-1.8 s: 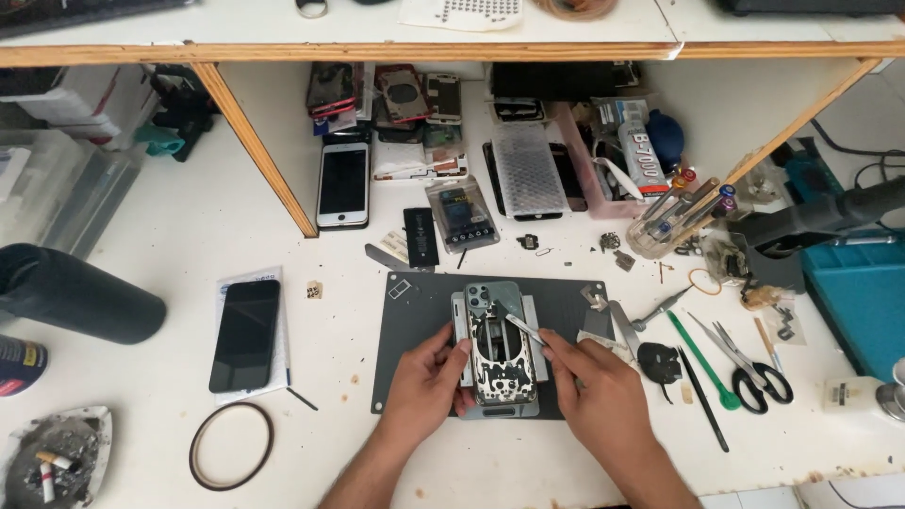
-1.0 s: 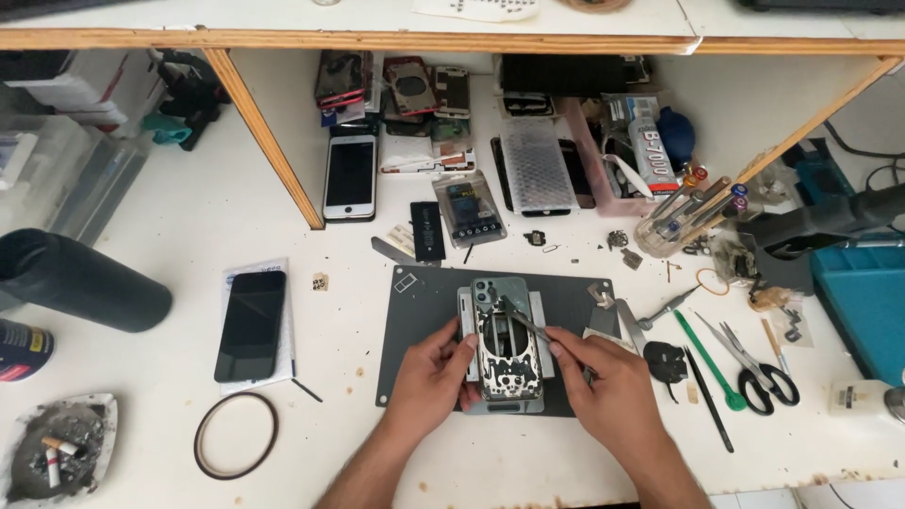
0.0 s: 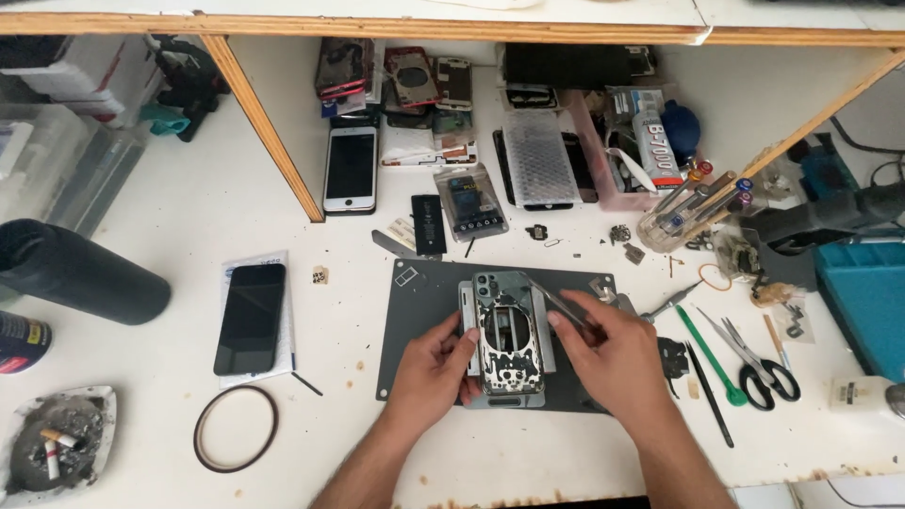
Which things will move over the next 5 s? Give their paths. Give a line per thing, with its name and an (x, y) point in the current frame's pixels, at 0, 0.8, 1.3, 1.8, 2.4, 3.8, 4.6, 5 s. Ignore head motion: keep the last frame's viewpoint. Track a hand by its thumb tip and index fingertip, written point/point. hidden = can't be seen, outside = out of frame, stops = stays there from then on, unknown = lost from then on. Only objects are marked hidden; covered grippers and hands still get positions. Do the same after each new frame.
slim metal craft knife: (561, 307) (538, 284) (645, 319) (663, 340) (576, 320) (520, 319) (568, 318) (570, 322)
right hand: (553, 323)/(560, 300) (531, 294)/(530, 294) (645, 330)/(648, 324) (651, 348)/(659, 342) (589, 344)/(583, 328) (539, 334)/(532, 317) (588, 343)/(579, 322) (587, 349)/(579, 326)

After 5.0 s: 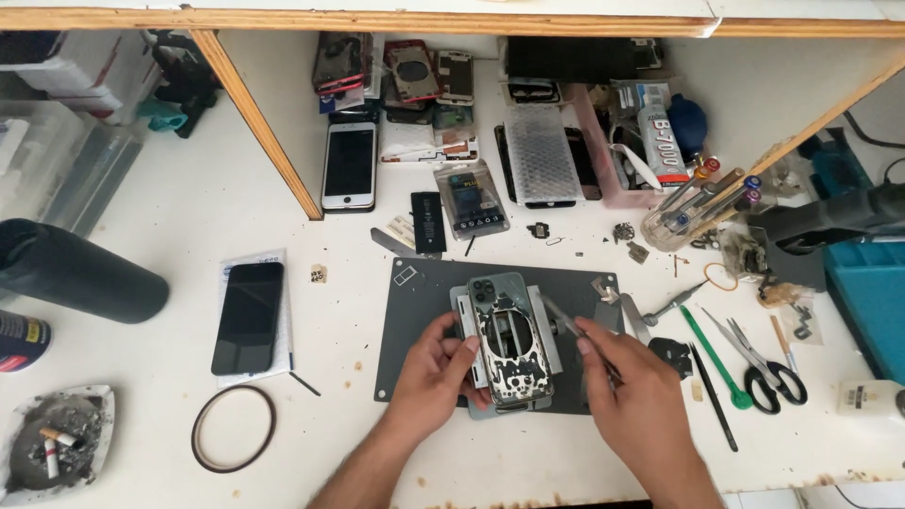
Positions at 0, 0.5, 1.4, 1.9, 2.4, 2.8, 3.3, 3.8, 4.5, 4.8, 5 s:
phone chassis in a metal repair clamp: (506, 341) (436, 321) (511, 347) stops
slim metal craft knife: (570, 324) (626, 317) (648, 353) (648, 352) (642, 348) (561, 333) (545, 329) (539, 330) (540, 324) (559, 325) (554, 322)
left hand: (474, 340)/(462, 317) (397, 324)/(392, 299) (425, 369)/(416, 358) (417, 388)/(388, 371) (423, 398)/(390, 375) (473, 333)/(468, 344) (495, 344)/(493, 360) stops
right hand: (587, 351)/(580, 327) (634, 335)/(631, 321) (662, 377)/(651, 391) (660, 364)/(641, 383) (653, 366)/(648, 374) (580, 359)/(566, 331) (569, 360)/(550, 330) (570, 362)/(546, 332) (578, 355)/(548, 328) (579, 352)/(563, 329) (580, 344)/(563, 325)

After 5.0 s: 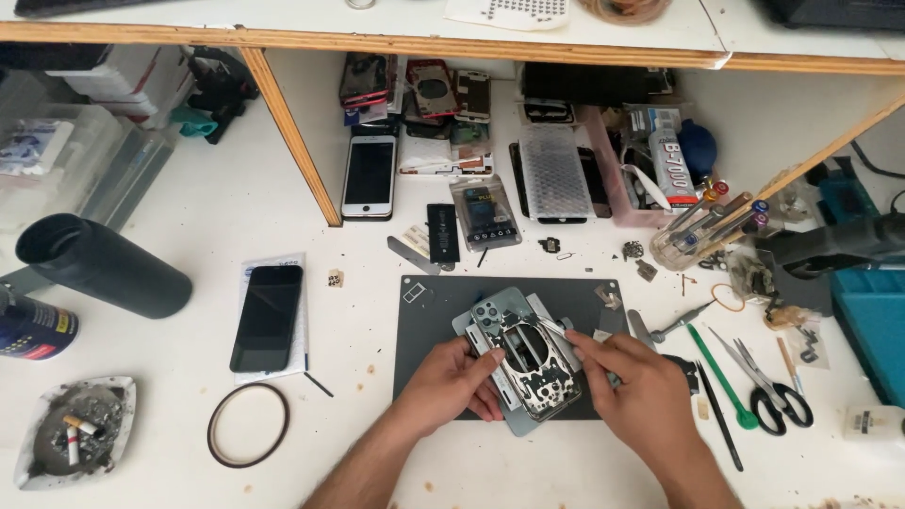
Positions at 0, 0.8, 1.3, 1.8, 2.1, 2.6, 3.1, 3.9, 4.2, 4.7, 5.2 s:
slim metal craft knife: (561, 332) (559, 322) (580, 309) (551, 288) (588, 284) (648, 356) (604, 337) (560, 333) stops
left hand: (503, 352)/(498, 368) (503, 349)/(496, 370) (502, 350)/(495, 370) (479, 336)/(472, 364) (469, 331)/(459, 360) (466, 336)/(449, 343) (479, 344)/(462, 330) (499, 361)/(491, 378) stops
right hand: (587, 354)/(570, 335) (591, 330)/(561, 316) (568, 319)/(560, 296) (534, 299)/(534, 300) (573, 304)/(570, 299) (635, 362)/(634, 349) (621, 361)/(610, 338) (580, 351)/(568, 330) (577, 350)/(565, 329) (577, 343)/(561, 323) (577, 343)/(566, 322)

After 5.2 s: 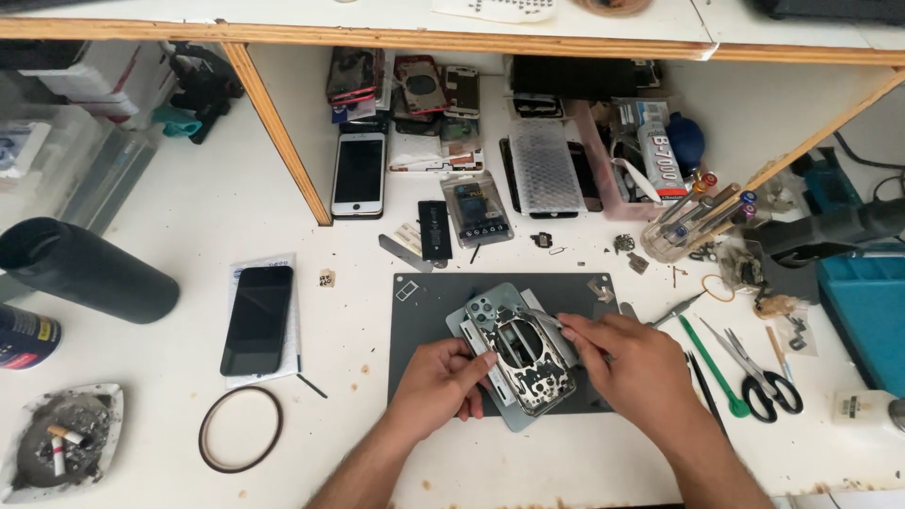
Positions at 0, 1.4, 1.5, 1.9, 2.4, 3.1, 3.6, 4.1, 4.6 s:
right hand: (572, 337)/(561, 316) (564, 331)/(550, 317) (564, 331)/(551, 317) (567, 331)/(552, 318) (563, 329)/(555, 313) (588, 336)/(578, 317) (586, 351)/(573, 330) (582, 359)/(563, 328) (582, 347)/(562, 326)

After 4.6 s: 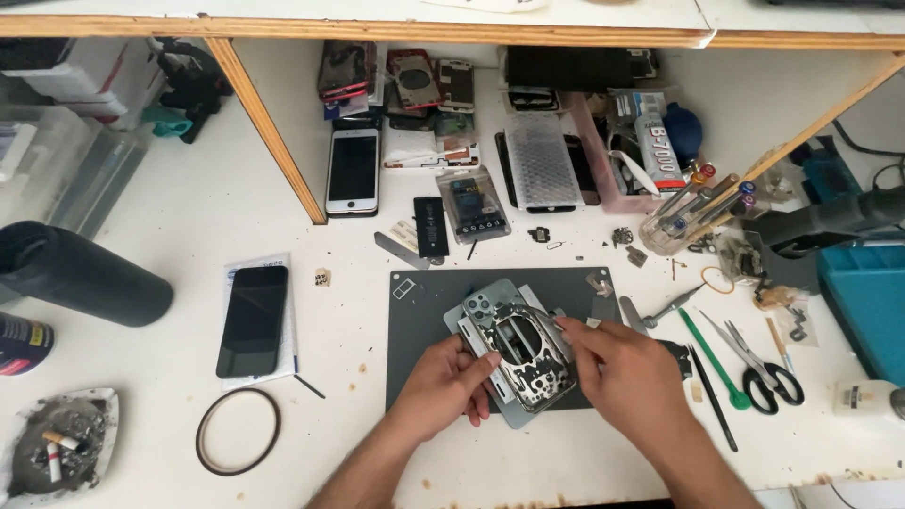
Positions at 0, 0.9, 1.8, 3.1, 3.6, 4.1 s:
left hand: (498, 357)/(491, 363) (498, 355)/(489, 362) (498, 354)/(482, 347) (497, 354)/(482, 344) (497, 354)/(483, 343) (497, 353)/(471, 334)

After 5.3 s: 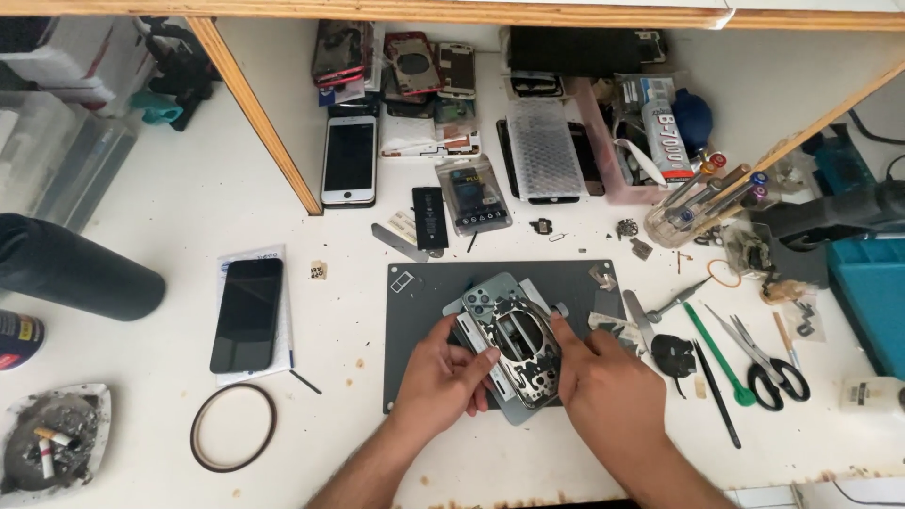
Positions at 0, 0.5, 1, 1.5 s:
left hand: (497, 352)/(457, 313) (496, 351)/(456, 313) (493, 347)/(481, 328) (492, 348)/(474, 319)

